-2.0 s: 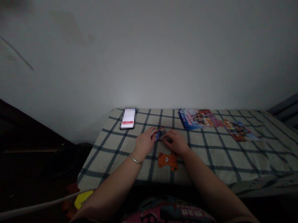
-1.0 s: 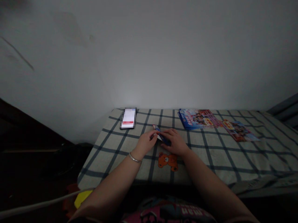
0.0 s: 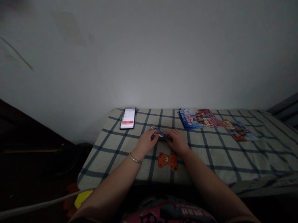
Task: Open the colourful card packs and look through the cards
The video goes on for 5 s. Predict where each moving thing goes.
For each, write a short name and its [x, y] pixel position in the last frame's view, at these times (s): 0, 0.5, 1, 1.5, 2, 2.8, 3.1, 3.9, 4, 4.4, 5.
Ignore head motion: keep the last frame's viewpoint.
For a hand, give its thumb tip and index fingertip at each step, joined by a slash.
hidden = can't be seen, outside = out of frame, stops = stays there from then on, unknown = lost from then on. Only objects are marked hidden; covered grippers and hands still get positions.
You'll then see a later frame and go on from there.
folded colourful printed paper: [160, 133] [158, 131] [160, 138] [161, 142] [162, 144] [161, 141] [161, 139] [162, 135] stops
left hand: [158, 135]/[160, 134] [156, 134]/[158, 132] [154, 134]/[156, 134] [157, 136]/[160, 135] [159, 137]/[161, 139] [159, 140]/[160, 131] [158, 140]/[161, 131] [157, 138]/[160, 130] [157, 139]/[161, 131] stops
right hand: [169, 139]/[165, 138] [162, 143]/[162, 139] [165, 138]/[163, 134] [165, 139]/[164, 130] [167, 137]/[166, 126] [169, 133]/[168, 133] [170, 132]/[169, 132] [170, 133]/[169, 133] [169, 133]/[169, 134] stops

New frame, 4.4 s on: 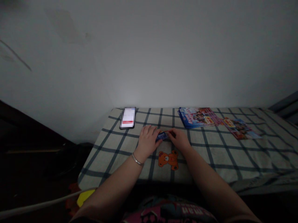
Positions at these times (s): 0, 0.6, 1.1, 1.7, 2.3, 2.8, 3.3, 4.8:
left hand: [161, 140]/[161, 130] [159, 139]/[161, 130] [159, 139]/[162, 130] [159, 139]/[162, 131] [154, 136]/[161, 127] [153, 134]/[159, 126] [150, 134]/[157, 126] [157, 139]/[162, 133]
right hand: [168, 133]/[168, 134] [167, 134]/[168, 134] [167, 134]/[168, 135] [168, 134]/[167, 135] [167, 135]/[166, 135] [170, 133]/[169, 133] [171, 131]/[170, 131] [173, 132]/[172, 128]

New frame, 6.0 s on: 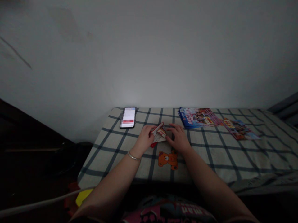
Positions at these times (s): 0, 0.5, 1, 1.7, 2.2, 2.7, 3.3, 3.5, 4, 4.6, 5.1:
folded colourful printed paper: [159, 134] [161, 140] [161, 143] [161, 143] [163, 146] [164, 146] [164, 143] [163, 138] [164, 130] stops
left hand: [151, 134]/[157, 128] [156, 135]/[162, 131] [156, 136]/[163, 134] [159, 137]/[164, 134] [160, 139]/[162, 128] [160, 140]/[159, 133] [159, 136]/[159, 134] [156, 132]/[156, 132] [157, 136]/[157, 136] [159, 140]/[160, 139] [160, 141]/[162, 140]
right hand: [166, 136]/[167, 130] [166, 135]/[166, 132] [167, 136]/[166, 132] [165, 139]/[163, 138] [166, 139]/[163, 136] [164, 138]/[164, 135] [166, 136]/[165, 135] [166, 137]/[166, 131] [172, 133]/[171, 126] [167, 138]/[165, 134] [166, 137]/[165, 136]

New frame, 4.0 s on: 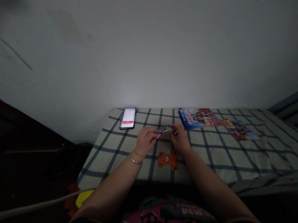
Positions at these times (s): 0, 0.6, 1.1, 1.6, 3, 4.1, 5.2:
left hand: [157, 136]/[157, 137] [159, 140]/[160, 139] [160, 141]/[162, 140] [161, 141]/[162, 139] [161, 139]/[161, 137] [160, 138]/[161, 136] [158, 143]/[160, 142]
right hand: [171, 133]/[170, 126] [167, 138]/[165, 134] [166, 138]/[165, 136] [166, 138]/[164, 136] [166, 138]/[165, 136] [163, 138]/[163, 138] [164, 138]/[163, 135]

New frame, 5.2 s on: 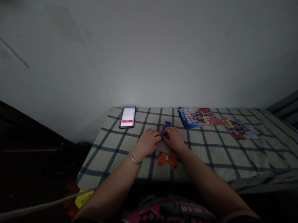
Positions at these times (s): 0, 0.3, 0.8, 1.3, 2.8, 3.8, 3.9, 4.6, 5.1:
left hand: [158, 142]/[160, 142] [156, 143]/[159, 143] [156, 143]/[157, 144] [156, 141]/[159, 141] [155, 136]/[158, 125] [157, 137]/[163, 131] [158, 138]/[163, 133] [161, 141]/[163, 137] [160, 141]/[163, 137]
right hand: [164, 137]/[163, 134] [164, 137]/[164, 135] [162, 138]/[163, 128] [167, 135]/[166, 124] [166, 136]/[169, 121] [166, 136]/[165, 135] [165, 137]/[164, 135] [162, 142]/[162, 140] [163, 143]/[162, 141]

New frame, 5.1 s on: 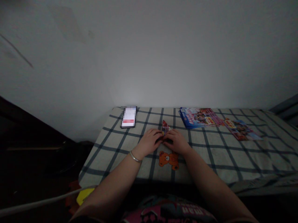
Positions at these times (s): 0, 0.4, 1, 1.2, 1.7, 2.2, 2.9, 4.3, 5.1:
left hand: [161, 141]/[164, 137] [161, 141]/[164, 136] [161, 141]/[164, 137] [161, 141]/[164, 137] [162, 141]/[164, 136] [161, 140]/[164, 134] [161, 142]/[163, 141] stops
right hand: [164, 143]/[163, 141] [164, 142]/[163, 140] [164, 140]/[163, 140] [164, 140]/[162, 138] [164, 139]/[164, 138] [164, 138]/[163, 135] [166, 135]/[162, 134] [166, 136]/[162, 135] [169, 136]/[163, 128]

